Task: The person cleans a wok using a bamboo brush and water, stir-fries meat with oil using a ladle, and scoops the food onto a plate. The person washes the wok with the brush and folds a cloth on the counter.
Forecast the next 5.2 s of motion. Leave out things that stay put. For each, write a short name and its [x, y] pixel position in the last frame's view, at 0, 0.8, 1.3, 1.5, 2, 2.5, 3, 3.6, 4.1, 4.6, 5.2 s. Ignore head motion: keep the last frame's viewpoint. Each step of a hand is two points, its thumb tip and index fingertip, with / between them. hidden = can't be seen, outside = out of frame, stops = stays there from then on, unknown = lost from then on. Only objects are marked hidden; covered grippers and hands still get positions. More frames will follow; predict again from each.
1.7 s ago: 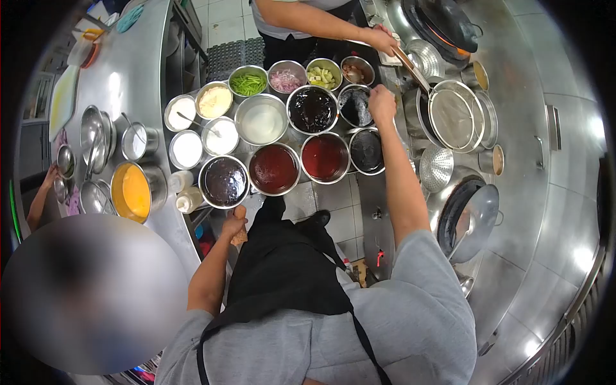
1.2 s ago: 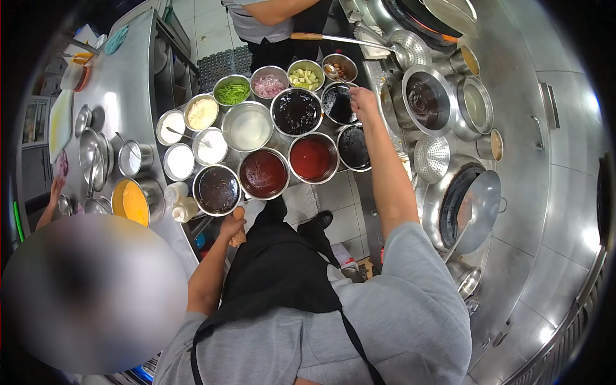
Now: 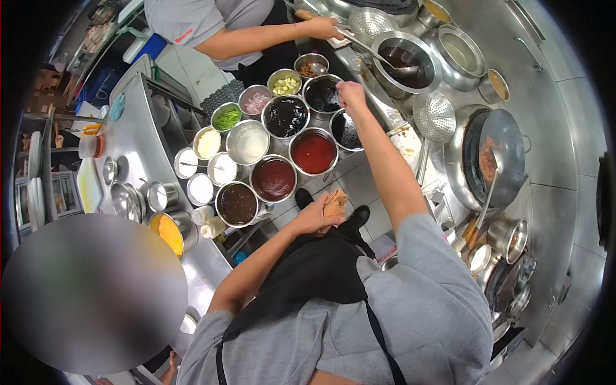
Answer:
orange folded cloth: [335, 203] [461, 216] [474, 189] [475, 183] [467, 192] [469, 186] [476, 185] [478, 187] [473, 184] [466, 171] [475, 187]
long steel ladle with wooden grip: [490, 193] [490, 193] [508, 198] [494, 189] [501, 211] [507, 215] [504, 193] [489, 194] [492, 188] [486, 204] [495, 215]
large black wok: [501, 158] [501, 158] [501, 158] [499, 162] [498, 171] [500, 171] [500, 166] [502, 166] [500, 164] [493, 160] [497, 167]
left hand: [342, 220]/[335, 198] [461, 207]/[459, 203] [486, 171]/[480, 181] [487, 171]/[483, 178] [474, 187]/[474, 188] [475, 184]/[475, 185] [482, 180]/[481, 180] [485, 182]/[482, 182] [482, 179]/[480, 185] [475, 169]/[474, 175] [482, 180]/[484, 189]
right hand: [339, 84]/[339, 88] [473, 229]/[475, 215] [498, 220]/[495, 220] [489, 227]/[491, 226] [492, 259]/[495, 254] [498, 259]/[501, 256] [488, 218]/[490, 218] [418, 242]/[415, 242] [483, 218]/[478, 215] [476, 243]/[474, 244] [480, 259]/[483, 253]

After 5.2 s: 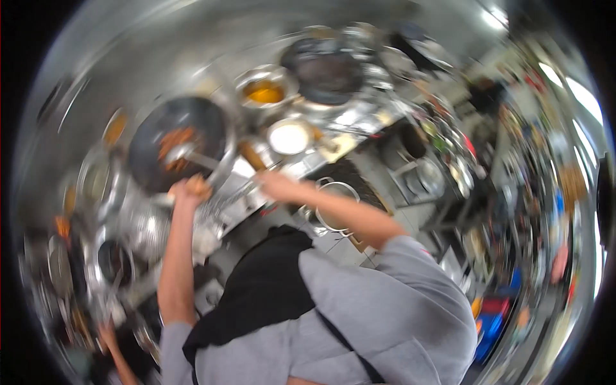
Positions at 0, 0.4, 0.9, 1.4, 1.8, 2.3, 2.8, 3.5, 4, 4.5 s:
orange folded cloth: [194, 189] [208, 225] [206, 216] [194, 187] [195, 187] [196, 194] [195, 197] [200, 211] [192, 207] [210, 237]
long steel ladle with wooden grip: [213, 165] [214, 151] [210, 137] [206, 152] [189, 146] [226, 166] [228, 164] [207, 150] [225, 123] [226, 181]
large black wok: [177, 144] [179, 159] [179, 151] [175, 143] [175, 142] [172, 150] [174, 151] [179, 147] [176, 152] [197, 172]
left hand: [186, 179]/[195, 173] [202, 217]/[203, 216] [198, 208]/[200, 206] [185, 181]/[187, 179] [184, 181]/[187, 179] [186, 188]/[190, 186] [186, 192]/[190, 188] [196, 204]/[199, 202] [186, 198]/[189, 196] [196, 220]/[199, 218]
right hand: [261, 190]/[256, 181] [261, 174]/[257, 161] [260, 161]/[255, 154] [226, 182]/[227, 177] [215, 171]/[216, 164] [275, 172]/[266, 160] [281, 163]/[269, 152] [254, 166]/[251, 159] [255, 162]/[253, 161] [250, 190]/[238, 196]

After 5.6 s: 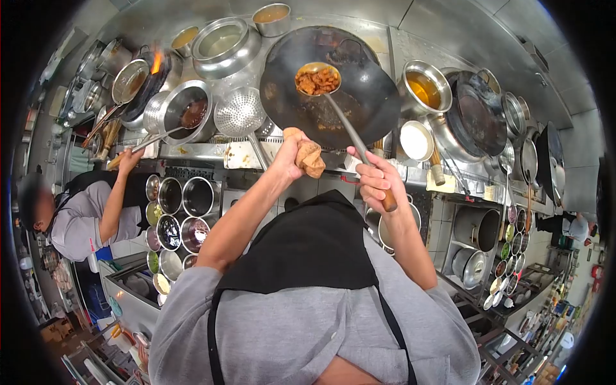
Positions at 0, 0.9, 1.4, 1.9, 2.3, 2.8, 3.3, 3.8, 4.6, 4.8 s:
orange folded cloth: [307, 155] [315, 167] [305, 290] outside outside outside outside [225, 337] [208, 190] [228, 176]
long steel ladle with wooden grip: [346, 125] [351, 105] [252, 309] outside outside outside outside [207, 172] [235, 44] [260, 35]
large black wok: [330, 101] [318, 65] stops
left hand: [307, 137]/[309, 138] [322, 155]/[323, 162] [303, 282]/[301, 284] outside outside outside outside [230, 332]/[212, 332] [217, 179]/[201, 178] [234, 170]/[221, 167]
right hand: [372, 153]/[353, 149] [406, 155]/[387, 153] [306, 284]/[300, 291] outside outside outside outside [298, 223]/[280, 213] [245, 47]/[240, 49] [281, 45]/[276, 43]

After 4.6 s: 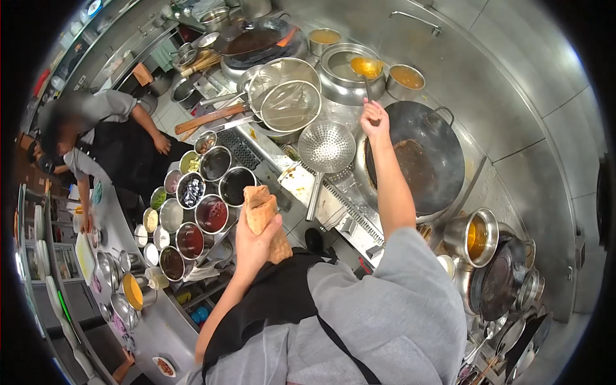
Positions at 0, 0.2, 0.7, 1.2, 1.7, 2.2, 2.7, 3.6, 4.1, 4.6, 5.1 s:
orange folded cloth: [263, 218] [283, 208] [267, 210] [250, 267] [225, 294] [323, 251] [372, 218] [363, 199] [369, 213] [329, 237] [333, 240]
long steel ladle with wooden grip: [369, 91] [400, 112] [429, 133] [359, 81] [388, 104] [385, 227] [394, 200] [388, 181] [385, 176] [369, 185] [325, 194]
bamboo wok brush: [426, 234] [426, 234] [426, 234] [426, 234] [426, 234] [426, 234] [414, 242] [413, 180] [466, 182] [437, 150] [419, 126]
left hand: [279, 218]/[263, 199] [292, 208]/[283, 193] [277, 207]/[275, 196] [258, 261]/[256, 257] [228, 287]/[226, 287] [324, 236]/[340, 238] [371, 199]/[386, 220] [375, 188]/[373, 195] [358, 222]/[363, 205] [315, 238]/[323, 229] [333, 250]/[326, 238]
right hand: [374, 101]/[370, 99] [410, 137]/[408, 133] [434, 183]/[434, 181] [364, 89]/[365, 89] [401, 125]/[406, 131] [399, 252]/[402, 256] [396, 266]/[415, 265] [430, 195]/[430, 183] [467, 210]/[474, 194] [455, 198]/[465, 180] [424, 148]/[426, 145]

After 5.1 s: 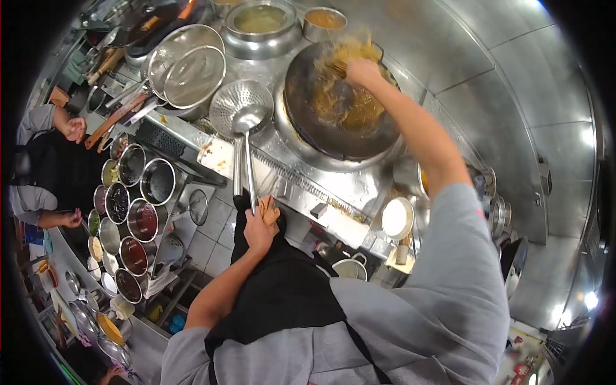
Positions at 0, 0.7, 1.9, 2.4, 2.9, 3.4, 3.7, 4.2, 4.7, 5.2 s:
orange folded cloth: [269, 211] [337, 161] [281, 184] [318, 151] [319, 155] [272, 203] [291, 173] [321, 155] [290, 154] [325, 124]
large black wok: [343, 100] [344, 98] [350, 102] [346, 98] [348, 95] [349, 100] [349, 100] [348, 97] [341, 106] [364, 102]
bamboo wok brush: [344, 65] [355, 128] [412, 106] [334, 70] [334, 78] [340, 78] [369, 127] [357, 128] [319, 132] [382, 166]
left hand: [272, 221]/[261, 211] [334, 148]/[329, 149] [287, 166]/[290, 168] [322, 135]/[319, 140] [321, 141]/[322, 143] [275, 201]/[284, 193] [291, 148]/[298, 156] [322, 140]/[320, 142] [296, 139]/[291, 140] [345, 114]/[329, 105]
right hand: [351, 86]/[353, 82] [374, 138]/[373, 133] [412, 128]/[414, 115] [342, 80]/[345, 79] [340, 95]/[343, 94] [346, 91]/[348, 90] [375, 136]/[376, 130] [371, 141]/[370, 131] [340, 154]/[338, 136] [376, 193]/[387, 175]

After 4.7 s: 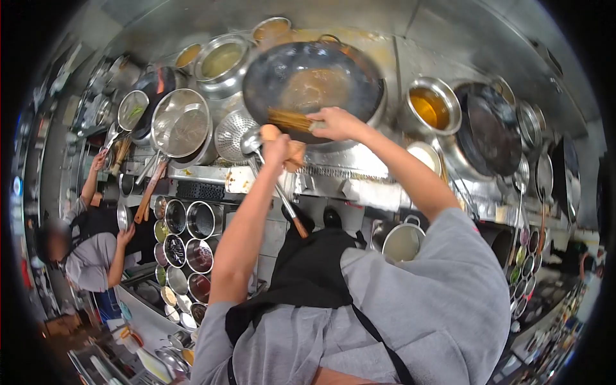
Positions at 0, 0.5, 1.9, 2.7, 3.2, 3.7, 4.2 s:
orange folded cloth: [288, 150] [288, 112] [300, 137] [224, 192] [198, 164] [191, 145] [239, 107]
long steel ladle with wooden grip: [270, 176] [270, 176] [270, 172] [230, 65] [245, 36] [236, 65] [259, 104]
large black wok: [313, 91] [324, 77] [321, 85] [327, 83] stops
bamboo wok brush: [295, 121] [365, 120] [380, 144] stops
left hand: [285, 136]/[285, 139] [296, 96]/[285, 97] [302, 127]/[306, 131] [228, 206]/[236, 185] [199, 162]/[213, 155] [187, 133]/[200, 128] [236, 99]/[254, 100]
right hand: [319, 129]/[312, 116] [372, 147]/[374, 126] [286, 218]/[291, 211] [230, 63]/[227, 69] [235, 47]/[232, 49] [234, 75]/[234, 75] [252, 135]/[244, 142]

